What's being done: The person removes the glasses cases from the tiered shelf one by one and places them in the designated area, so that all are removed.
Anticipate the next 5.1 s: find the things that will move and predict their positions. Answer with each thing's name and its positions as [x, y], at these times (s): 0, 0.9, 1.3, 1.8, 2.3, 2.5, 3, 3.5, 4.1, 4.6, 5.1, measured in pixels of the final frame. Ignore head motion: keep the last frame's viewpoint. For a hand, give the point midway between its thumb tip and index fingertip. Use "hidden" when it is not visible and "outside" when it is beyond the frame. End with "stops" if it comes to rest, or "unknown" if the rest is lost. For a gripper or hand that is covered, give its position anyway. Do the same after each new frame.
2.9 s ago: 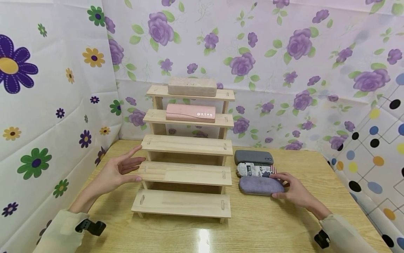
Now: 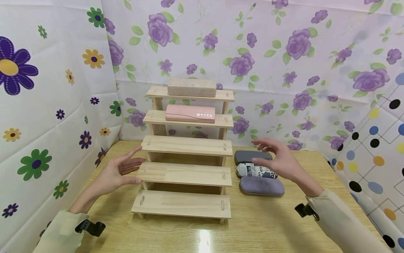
pink glasses case: [190, 114] [190, 114] [190, 114] [190, 114] [191, 114] [191, 114] [191, 114] [191, 114] [194, 115] [200, 117] [215, 120]
right hand: [248, 150] [212, 114] [208, 112] [205, 114] [204, 115] [205, 115] [204, 115] [203, 116] [206, 115] [213, 116] [227, 121]

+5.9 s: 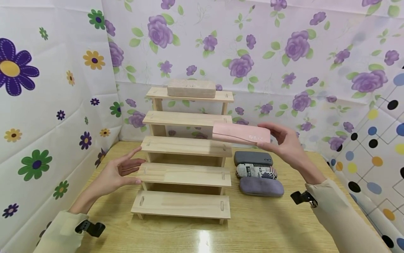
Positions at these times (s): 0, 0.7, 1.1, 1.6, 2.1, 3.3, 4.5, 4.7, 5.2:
pink glasses case: [241, 134] [265, 156] [271, 176] [272, 196] [270, 205] [268, 207] stops
right hand: [254, 134] [278, 156] [282, 174] [283, 192] [280, 199] [276, 205] stops

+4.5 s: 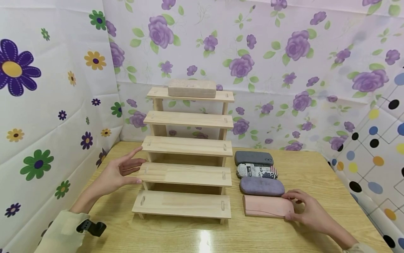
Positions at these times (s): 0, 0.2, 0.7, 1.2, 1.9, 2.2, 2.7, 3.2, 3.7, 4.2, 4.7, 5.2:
right hand: [277, 205] [277, 204] [277, 204] [275, 182] [236, 128] [224, 107] [212, 89] [207, 88] stops

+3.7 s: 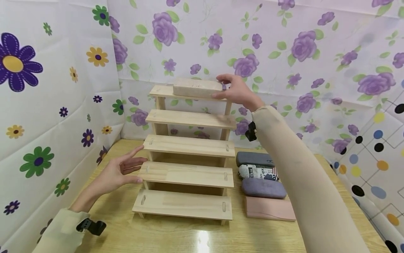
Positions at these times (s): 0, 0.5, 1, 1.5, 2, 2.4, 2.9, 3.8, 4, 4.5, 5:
beige rectangular glasses case: [198, 88] [197, 88] [198, 89] [198, 90] [200, 93] [209, 97] [224, 107] [257, 134] [266, 139] [282, 151] [295, 167]
right hand: [212, 88] [210, 90] [209, 91] [211, 89] [214, 93] [223, 98] [237, 109] [269, 135] [278, 140] [294, 153] [306, 167]

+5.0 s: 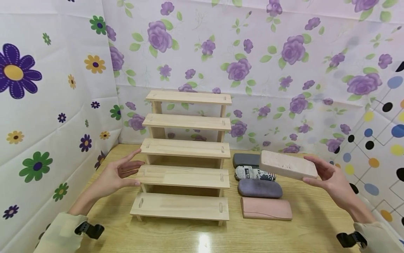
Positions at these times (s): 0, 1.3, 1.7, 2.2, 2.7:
beige rectangular glasses case: [288, 166] [313, 191] [313, 194] [312, 197] [312, 198]
right hand: [300, 166] [321, 188] [321, 192] [319, 197] [318, 200]

